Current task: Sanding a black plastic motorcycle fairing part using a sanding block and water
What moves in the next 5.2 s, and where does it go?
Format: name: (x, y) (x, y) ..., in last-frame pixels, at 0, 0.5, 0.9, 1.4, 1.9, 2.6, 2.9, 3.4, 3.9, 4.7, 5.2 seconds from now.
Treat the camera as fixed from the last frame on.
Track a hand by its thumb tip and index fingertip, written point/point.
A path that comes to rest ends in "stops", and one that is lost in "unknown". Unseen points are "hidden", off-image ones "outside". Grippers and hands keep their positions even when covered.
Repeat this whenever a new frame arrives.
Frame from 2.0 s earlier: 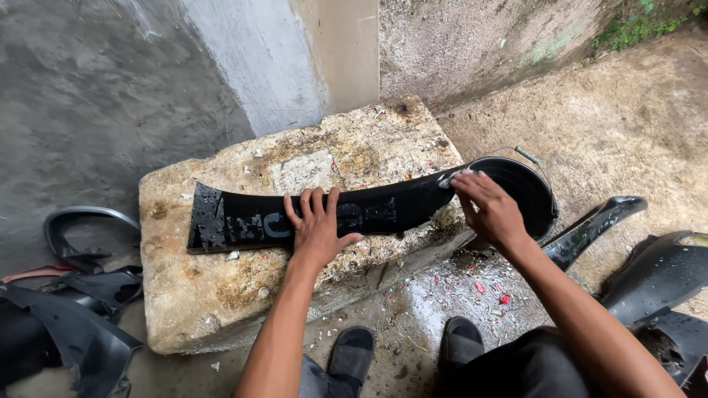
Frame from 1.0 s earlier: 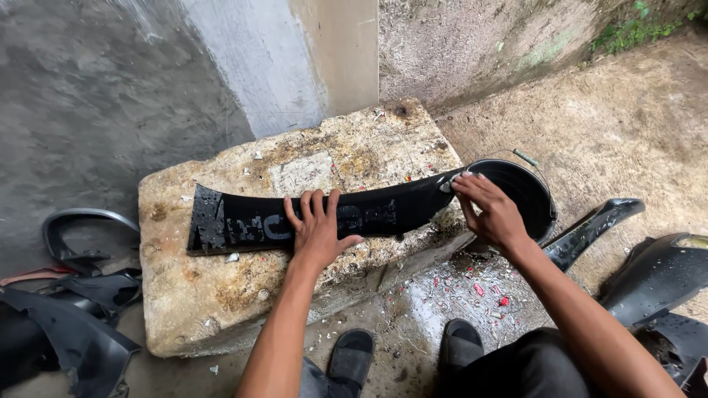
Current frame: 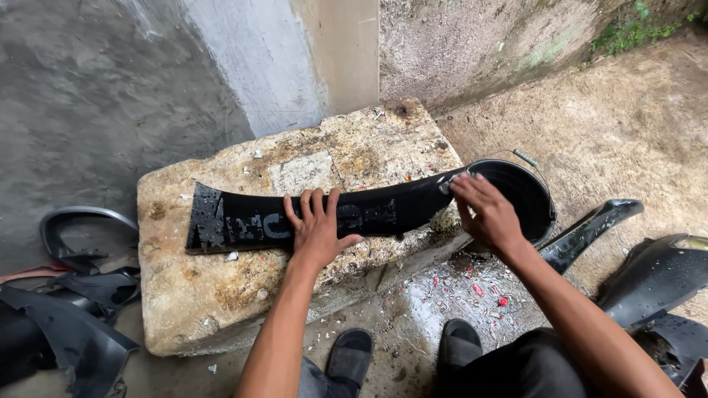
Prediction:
small grey sanding block: (454, 184) (451, 188) (456, 181) (454, 181) (455, 181) (421, 218) (451, 182) (455, 183) (452, 183) (411, 219) (417, 215)
right hand: (459, 195)/(449, 184) (455, 202)/(444, 193) (463, 193)/(452, 183) (460, 195)/(447, 183) (460, 193)/(450, 182) (427, 234)/(415, 227) (452, 194)/(445, 184) (456, 196)/(450, 184) (454, 197)/(448, 185) (418, 232)/(407, 223) (423, 227)/(412, 219)

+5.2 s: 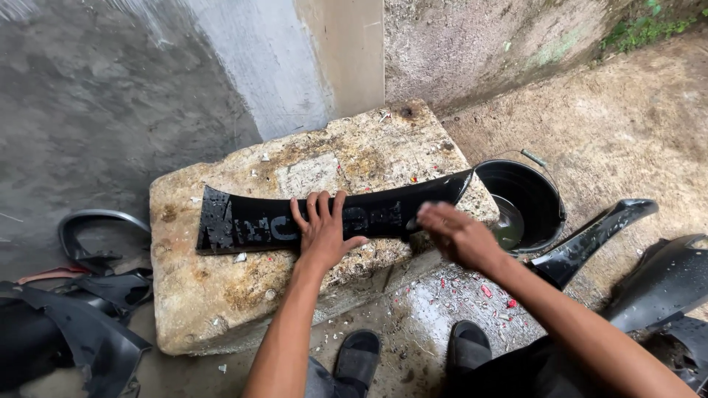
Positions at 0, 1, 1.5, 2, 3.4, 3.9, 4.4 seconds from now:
right hand: (429, 228)/(418, 221) (447, 226)/(432, 213) (441, 234)/(430, 226) (440, 230)/(427, 220) (425, 237)/(412, 232) (426, 231)/(415, 224) (432, 233)/(423, 226)

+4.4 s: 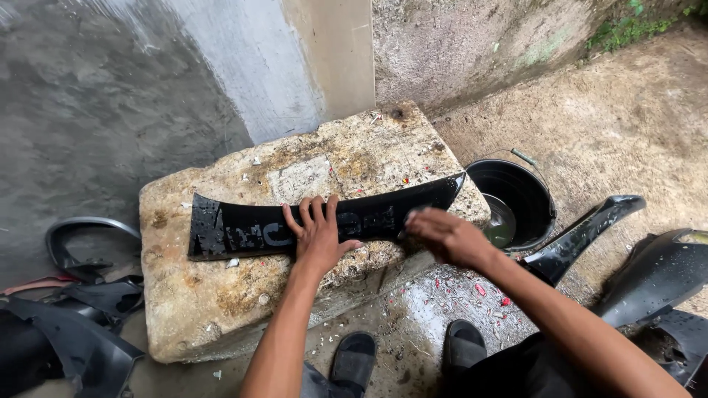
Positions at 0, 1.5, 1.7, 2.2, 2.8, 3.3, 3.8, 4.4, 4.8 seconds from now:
long black fairing panel with faded lettering: (327, 223) (328, 227) (326, 227) (327, 226) (329, 228) (325, 234) stops
small grey sanding block: (410, 222) (410, 196) (447, 178) (453, 177) (424, 189) (416, 203) (408, 204) (441, 181) (416, 216)
left hand: (357, 244)/(337, 201) (358, 249)/(338, 203) (358, 249)/(341, 204) (356, 250)/(342, 205) (359, 250)/(348, 204) (362, 249)/(350, 205) (362, 248)/(348, 207) stops
right hand: (426, 234)/(418, 228) (416, 208)/(407, 194) (446, 191)/(442, 178) (450, 187)/(446, 176) (422, 202)/(416, 188) (420, 219)/(408, 203) (409, 224)/(397, 207) (447, 199)/(435, 186) (435, 226)/(420, 217)

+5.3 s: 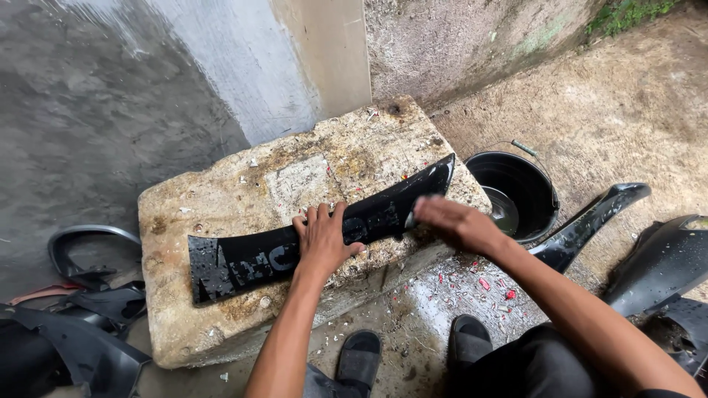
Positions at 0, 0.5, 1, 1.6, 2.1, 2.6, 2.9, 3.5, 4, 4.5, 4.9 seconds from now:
small grey sanding block: (417, 212) (420, 208) (424, 209) (444, 168) (448, 170) (442, 174) (424, 208) (477, 171) (445, 179) (428, 211) (439, 192)
right hand: (436, 220)/(422, 214) (438, 217)/(423, 208) (441, 217)/(423, 209) (449, 179)/(441, 167) (455, 183)/(446, 169) (447, 187)/(437, 175) (443, 217)/(425, 208) (483, 167)/(479, 160) (438, 182)/(465, 161) (417, 217)/(435, 218) (426, 189)/(445, 189)

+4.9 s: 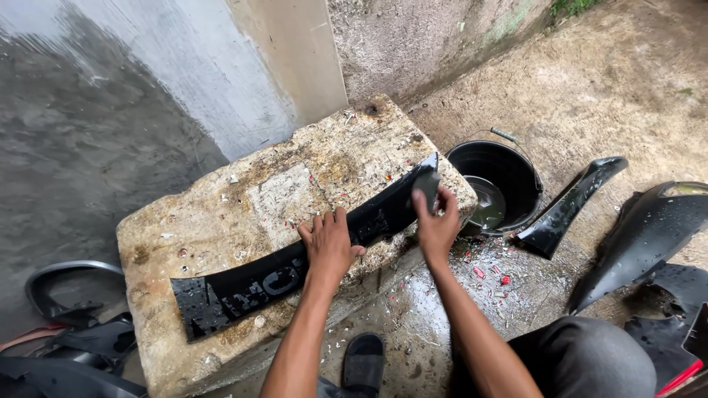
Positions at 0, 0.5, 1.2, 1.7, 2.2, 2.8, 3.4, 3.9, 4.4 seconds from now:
small grey sanding block: (426, 189) (431, 174) (420, 199) (434, 166) (436, 159) (434, 159) (429, 182) (435, 164) (437, 149)
right hand: (412, 187)/(431, 185) (417, 176)/(436, 173) (407, 204)/(433, 191) (421, 167)/(446, 158) (424, 157)/(446, 150) (420, 158)/(436, 155) (413, 181)/(424, 181) (420, 168)/(433, 168) (419, 145)/(433, 145)

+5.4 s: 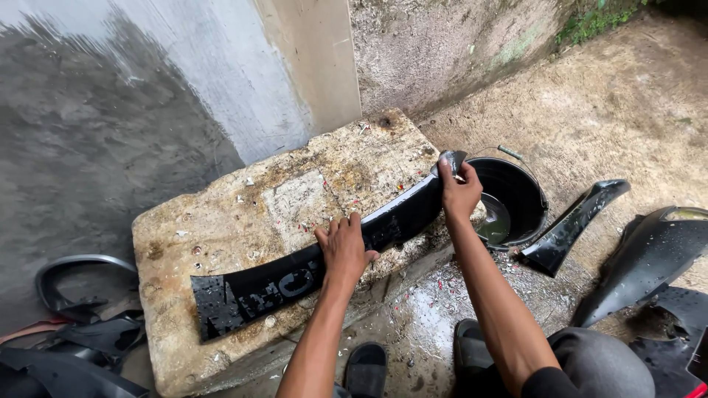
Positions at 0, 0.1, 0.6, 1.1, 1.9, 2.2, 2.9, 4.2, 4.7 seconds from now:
small grey sanding block: (452, 163) (452, 166) (454, 164) (454, 177) (438, 217) (456, 174) (446, 196) (441, 209) (436, 218)
right hand: (439, 163)/(453, 162) (440, 167)/(454, 164) (441, 162)/(458, 162) (435, 173)/(448, 172) (416, 216)/(430, 215) (436, 171)/(447, 173) (427, 190)/(439, 197) (422, 202)/(438, 206) (415, 209)/(430, 218)

